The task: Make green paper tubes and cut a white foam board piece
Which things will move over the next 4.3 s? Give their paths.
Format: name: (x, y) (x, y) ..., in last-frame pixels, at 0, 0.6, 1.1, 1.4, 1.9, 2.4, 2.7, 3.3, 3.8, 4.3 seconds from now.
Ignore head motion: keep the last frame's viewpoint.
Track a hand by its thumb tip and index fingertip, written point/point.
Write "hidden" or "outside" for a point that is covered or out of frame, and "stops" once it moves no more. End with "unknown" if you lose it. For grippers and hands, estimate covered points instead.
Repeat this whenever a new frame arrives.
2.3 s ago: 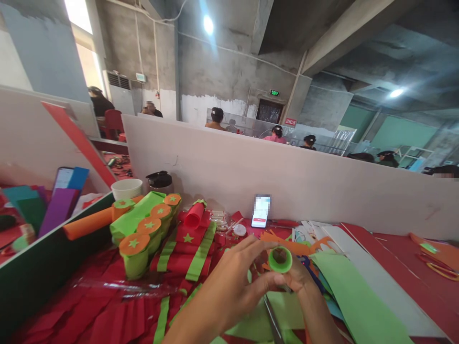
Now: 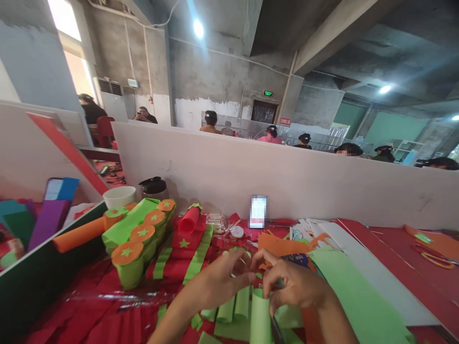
light green rolled paper tube: (260, 315) (255, 315) (254, 326) (236, 335) (247, 245) (251, 253) stops
left hand: (255, 276)/(252, 275) (233, 338)/outside outside (227, 319)/(233, 332) (232, 250)/(237, 243) (237, 253)/(244, 249) (239, 260)/(246, 251) (238, 263)/(245, 264) stops
right hand: (265, 321)/(267, 313) outside outside (247, 335)/(228, 296) (285, 243)/(273, 228) (268, 252)/(259, 247) (268, 259)/(260, 252) (272, 259)/(264, 248) (273, 258)/(265, 247) (271, 256)/(265, 242)

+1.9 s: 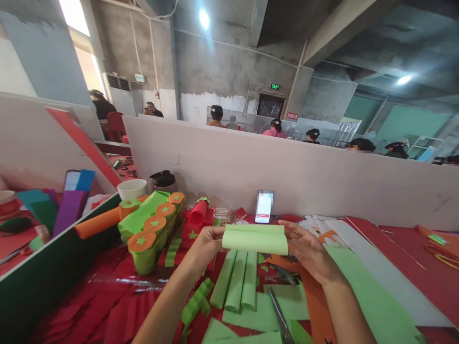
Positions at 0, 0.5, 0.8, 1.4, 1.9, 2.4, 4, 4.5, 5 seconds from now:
light green rolled paper tube: (255, 239) (259, 246) (261, 248) (262, 249) (264, 248) (262, 246) (254, 237) stops
blue hot glue gun: hidden hidden hidden hidden hidden hidden (302, 255) (303, 243) (304, 236)
orange paper sheet with star cutouts: (305, 275) (305, 275) (305, 275) (305, 275) (305, 275) (305, 275) (305, 275) (327, 264) (321, 257)
left hand: (240, 243)/(245, 236) (245, 246)/(251, 242) (247, 252)/(253, 245) (246, 255)/(253, 257) (247, 256)/(252, 260) (245, 255)/(250, 258) (245, 248)/(248, 241) (246, 245)/(249, 236) (246, 244)/(248, 234)
right hand: (293, 238)/(281, 223) (276, 246)/(267, 241) (276, 252)/(268, 246) (280, 253)/(271, 242) (281, 253)/(273, 241) (279, 250)/(272, 237) (309, 270)/(311, 265) (311, 257)/(310, 256) (305, 245)/(307, 248)

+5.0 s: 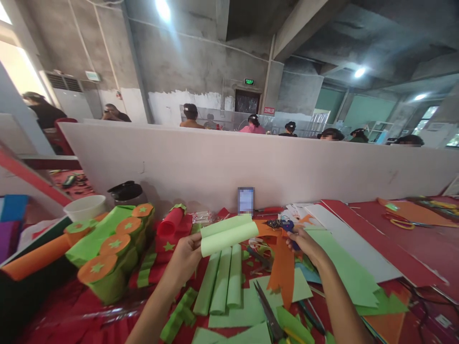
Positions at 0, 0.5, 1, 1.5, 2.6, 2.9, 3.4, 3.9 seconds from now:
light green rolled paper tube: (229, 234) (230, 235) (241, 255) (241, 262) (234, 245) (234, 244) (240, 246) (244, 254)
blue hot glue gun: (284, 226) (287, 221) (276, 213) (258, 207) (278, 197) (287, 204) (273, 224) (257, 238)
orange paper sheet with star cutouts: (283, 248) (285, 251) (281, 264) (277, 260) (266, 259) stops
left hand: (222, 246)/(225, 235) (222, 248)/(226, 237) (230, 262)/(240, 253) (232, 267)/(243, 251) (226, 253)/(234, 245) (226, 252)/(233, 243) (233, 255)/(239, 244) (230, 260)/(237, 247)
right hand: (285, 234)/(288, 236) (288, 233)/(291, 234) (268, 225)/(268, 222) (253, 218)/(257, 217) (274, 212)/(275, 211) (290, 226)/(287, 224) (270, 232)/(270, 238) (255, 244)/(266, 249)

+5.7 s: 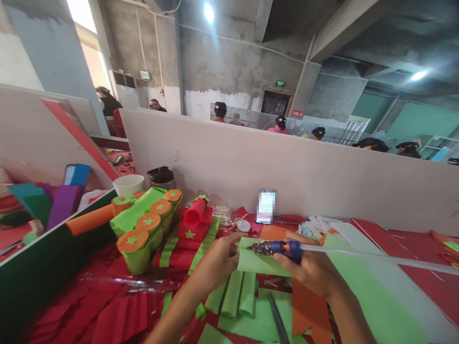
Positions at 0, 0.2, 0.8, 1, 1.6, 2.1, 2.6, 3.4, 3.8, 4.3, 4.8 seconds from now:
light green rolled paper tube: (263, 259) (262, 258) (262, 252) (260, 249) (258, 247) (262, 250) (262, 250) (258, 247) (257, 246) (260, 249) (262, 252)
blue hot glue gun: (282, 248) (280, 249) (285, 246) (292, 243) (300, 241) (294, 244) (295, 244) (310, 241) (310, 241) (311, 237) (303, 239)
left hand: (244, 258)/(252, 239) (248, 257)/(254, 241) (251, 253)/(256, 239) (249, 252)/(250, 238) (248, 251)/(250, 236) (254, 254)/(256, 237) (252, 254)/(255, 238) (249, 252)/(252, 234) (248, 252)/(252, 234) (251, 253)/(254, 235) (256, 257)/(258, 238)
right hand: (275, 253)/(293, 263) (274, 254)/(291, 263) (281, 250)/(294, 259) (289, 246)/(295, 253) (297, 244)/(302, 252) (291, 247)/(298, 256) (292, 246)/(299, 255) (305, 244)/(312, 256) (306, 244)/(314, 256) (307, 240)/(314, 250) (299, 241)/(303, 248)

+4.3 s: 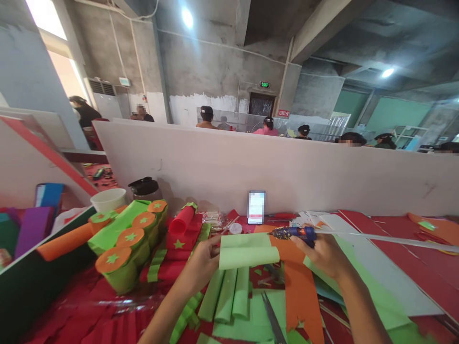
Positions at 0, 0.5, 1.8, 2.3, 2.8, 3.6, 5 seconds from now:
light green rolled paper tube: (248, 251) (251, 254) (263, 266) (261, 264) (260, 263) stops
blue hot glue gun: (298, 233) (290, 236) (270, 245) (273, 244) (275, 243) (284, 240) (270, 245)
left hand: (239, 256)/(243, 238) (244, 260)/(247, 240) (248, 272)/(250, 262) unknown
right hand: (293, 236)/(301, 246) (286, 239)/(291, 245) (266, 249)/(278, 256) (268, 249)/(278, 256) (270, 247)/(277, 253) (280, 243)/(285, 250) (265, 250)/(276, 256)

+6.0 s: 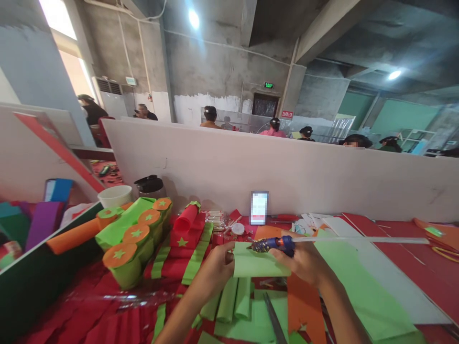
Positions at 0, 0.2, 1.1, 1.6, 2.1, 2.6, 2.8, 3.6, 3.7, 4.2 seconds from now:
blue hot glue gun: (276, 246) (282, 245) (290, 240) (294, 240) (292, 239) (293, 240) (296, 239) (269, 247) (269, 247) (285, 240)
left hand: (252, 268)/(256, 252) (250, 266)/(255, 249) (247, 262)/(253, 245) (246, 265)/(251, 243) (247, 265)/(253, 244) (247, 264)/(252, 244) (248, 264)/(252, 244) (252, 265)/(255, 253) (252, 265)/(256, 253) (248, 261)/(253, 247)
right hand: (273, 249)/(281, 256) (277, 247)/(284, 254) (284, 243)/(286, 249) (291, 243)/(291, 247) (288, 242)/(289, 247) (291, 243)/(291, 250) (292, 242)/(295, 251) (264, 252)/(274, 258) (265, 252)/(274, 258) (290, 245)/(294, 257)

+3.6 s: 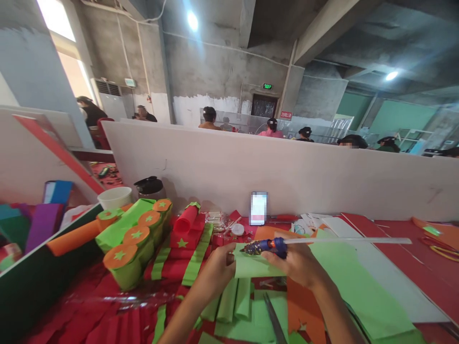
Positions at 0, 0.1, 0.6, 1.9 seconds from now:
light green rolled paper tube: (260, 262) (260, 262) (256, 256) (248, 251)
blue hot glue gun: (268, 247) (269, 247) (284, 240) (298, 249)
left hand: (251, 265)/(255, 253) (252, 265)/(255, 253) (248, 261)/(253, 247) (235, 260)/(243, 237)
right hand: (264, 252)/(273, 258) (265, 251)/(274, 257) (289, 244)/(294, 257) (301, 256)/(307, 255)

